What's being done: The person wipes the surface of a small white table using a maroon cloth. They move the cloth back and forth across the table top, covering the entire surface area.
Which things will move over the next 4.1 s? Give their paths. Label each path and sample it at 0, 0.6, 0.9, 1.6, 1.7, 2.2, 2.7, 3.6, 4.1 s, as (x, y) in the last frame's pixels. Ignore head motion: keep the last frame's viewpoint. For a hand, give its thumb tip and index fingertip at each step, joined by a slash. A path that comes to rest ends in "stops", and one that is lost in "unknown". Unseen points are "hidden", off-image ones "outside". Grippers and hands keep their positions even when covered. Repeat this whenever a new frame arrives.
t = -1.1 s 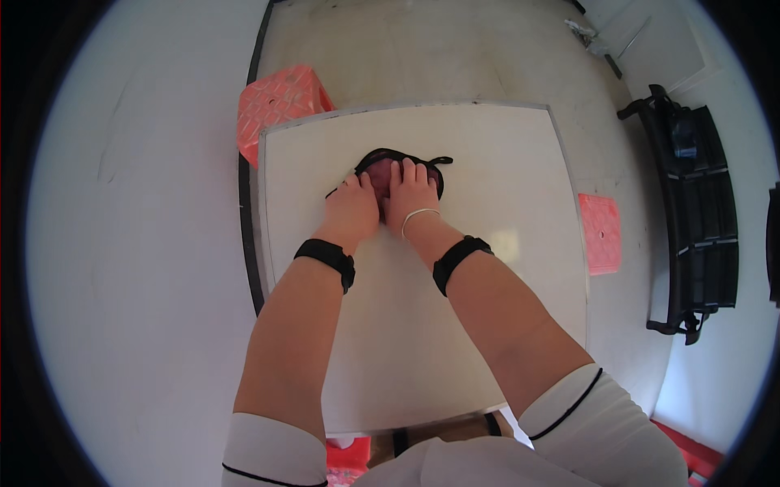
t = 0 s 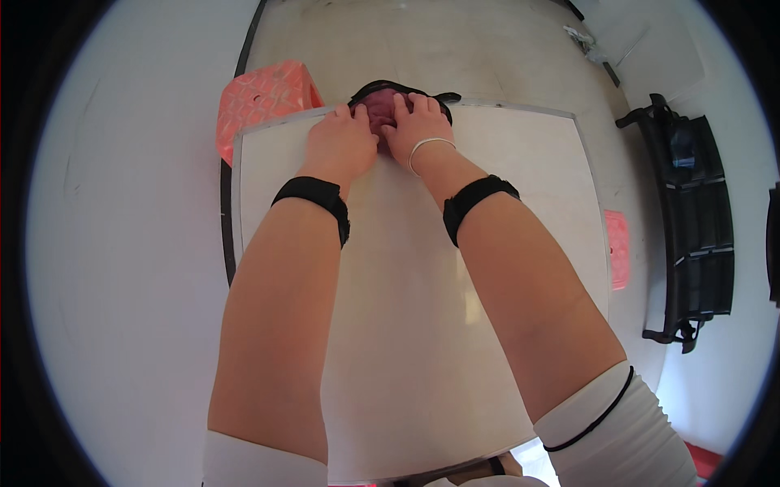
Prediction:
maroon cloth with black trim: (388, 113) (384, 121) (385, 128) (383, 162) (381, 165) (371, 133) (383, 60) (390, 24) (402, 73)
left hand: (371, 138)/(358, 106) (370, 150)/(359, 114) (369, 159)/(361, 119) (375, 195)/(361, 156) (373, 199)/(360, 160) (355, 165)/(342, 129) (367, 79)/(362, 53) (374, 36)/(366, 23) (389, 93)/(378, 65)
right hand: (385, 128)/(401, 94) (384, 140)/(400, 104) (385, 150)/(400, 111) (390, 183)/(392, 146) (389, 186)/(390, 150) (370, 151)/(374, 117) (385, 76)/(398, 49) (389, 33)/(402, 15) (406, 87)/(415, 61)

